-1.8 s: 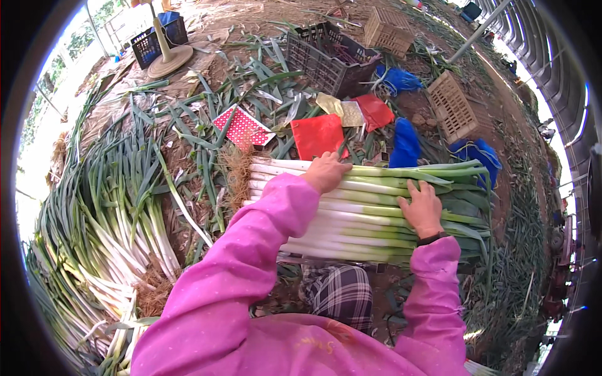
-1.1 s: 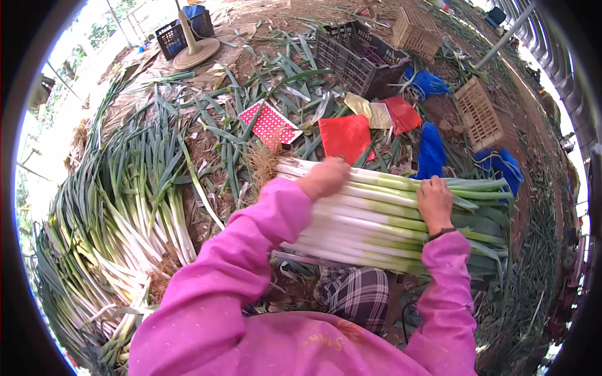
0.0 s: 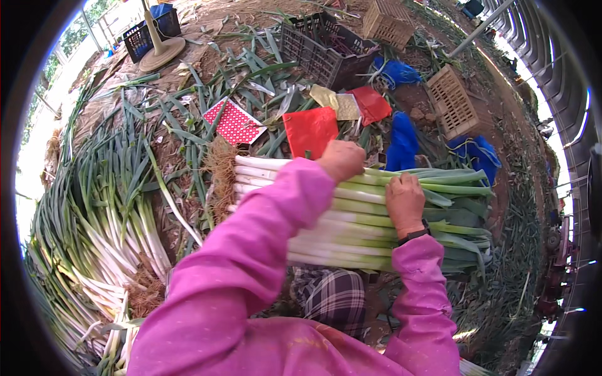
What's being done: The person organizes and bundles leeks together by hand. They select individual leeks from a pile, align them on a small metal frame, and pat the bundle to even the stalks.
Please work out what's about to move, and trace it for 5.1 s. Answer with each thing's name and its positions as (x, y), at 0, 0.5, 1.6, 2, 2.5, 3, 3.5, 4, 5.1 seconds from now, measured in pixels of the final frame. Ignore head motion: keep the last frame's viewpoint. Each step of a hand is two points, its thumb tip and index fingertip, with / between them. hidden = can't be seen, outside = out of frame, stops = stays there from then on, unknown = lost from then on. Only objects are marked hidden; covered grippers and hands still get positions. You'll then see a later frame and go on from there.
white and green leek with roots: (356, 174) (353, 171) (346, 159) stops
left hand: (355, 166)/(348, 157) (350, 164)/(344, 159) (267, 169)/(260, 150) (283, 171)/(267, 151) (279, 176)/(264, 151) (272, 176)/(254, 157) (275, 179)/(258, 160) unknown
right hand: (389, 183)/(394, 183) (381, 181)/(389, 177) (380, 193)/(390, 170) (380, 187)/(390, 166) (349, 189)/(357, 159) (314, 216)/(320, 173) (313, 217)/(321, 179) (385, 204)/(399, 172) (423, 252)/(446, 240)

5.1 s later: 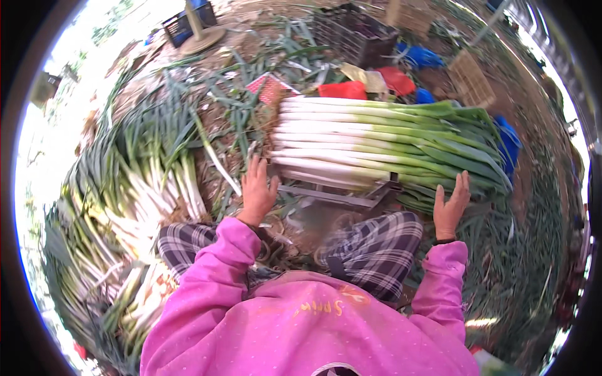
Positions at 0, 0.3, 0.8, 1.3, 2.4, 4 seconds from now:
thin leek with a curved white stalk: (209, 150) (209, 150) (209, 150) (209, 150) (209, 150) (187, 165)
left hand: (275, 176)/(264, 156) (274, 185)/(262, 164) (308, 181)/(312, 153) (302, 209)/(302, 195) (315, 135)/(305, 114) (242, 192)/(243, 195)
right hand: (437, 182)/(456, 168) (380, 153)/(392, 134) (380, 161)/(379, 154) (377, 156)/(380, 139) (358, 138)/(367, 116) (361, 146)/(372, 113)

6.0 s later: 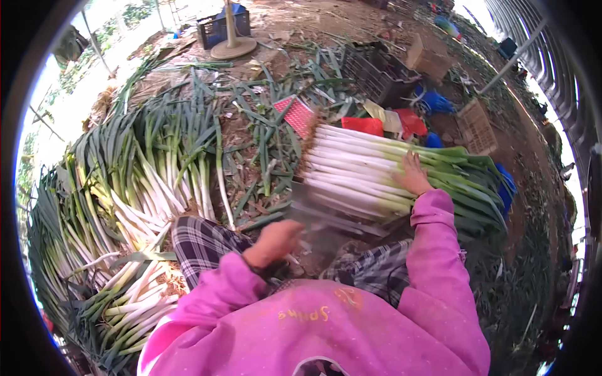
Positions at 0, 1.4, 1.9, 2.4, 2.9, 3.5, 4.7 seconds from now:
long leek with a straight white stalk: hidden (129, 215) (125, 200) (145, 218) (134, 193) (379, 143) (400, 201)
leek with a thick white stalk: hidden (117, 272) (117, 272) (154, 283) (142, 293) stops
left hand: (298, 232)/(301, 224) (143, 218)/(135, 222) (127, 197)/(126, 196) (185, 243)/(186, 241) (123, 181)/(128, 181) (374, 159)/(383, 148) (378, 193)/(380, 185)
right hand: (391, 178)/(405, 155) (416, 214)/(429, 202) (413, 212)/(426, 203) (417, 215)/(432, 197) (406, 213)/(420, 192) (446, 161)/(443, 153) (500, 206)/(493, 209)

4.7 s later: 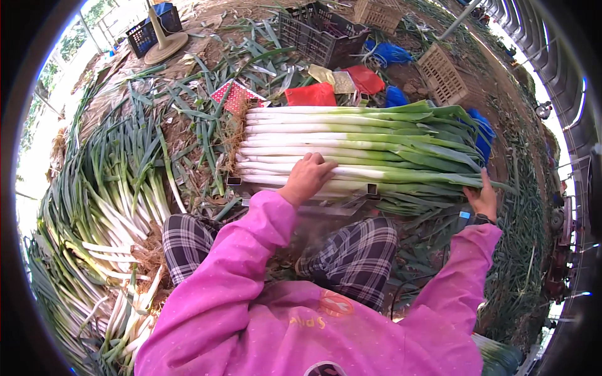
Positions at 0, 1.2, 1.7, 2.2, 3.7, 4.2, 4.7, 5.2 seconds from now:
thin leek with a curved white stalk: (170, 174) (170, 174) (170, 174) (170, 174) (170, 174) (170, 174) (170, 174) (160, 162)
long leek with a straight white stalk: (362, 173) (314, 169) hidden hidden hidden hidden hidden hidden
thick leek with long green leaves: hidden hidden hidden (86, 251) (328, 150) (346, 159) (342, 165) (342, 165)
left hand: (332, 171)/(334, 162) (268, 179)/(270, 172) (98, 275)/(96, 275) (102, 275)/(104, 278) (328, 143)/(327, 131) (345, 163)/(351, 150) (308, 163)/(317, 151) (161, 134)/(159, 127)
right hand: (483, 163)/(474, 166) (378, 172)/(375, 164) (399, 165)/(401, 150) (409, 169)/(414, 164) (389, 175)/(388, 167) (389, 179)/(387, 171) (389, 175)/(385, 161) (391, 173)/(386, 159)

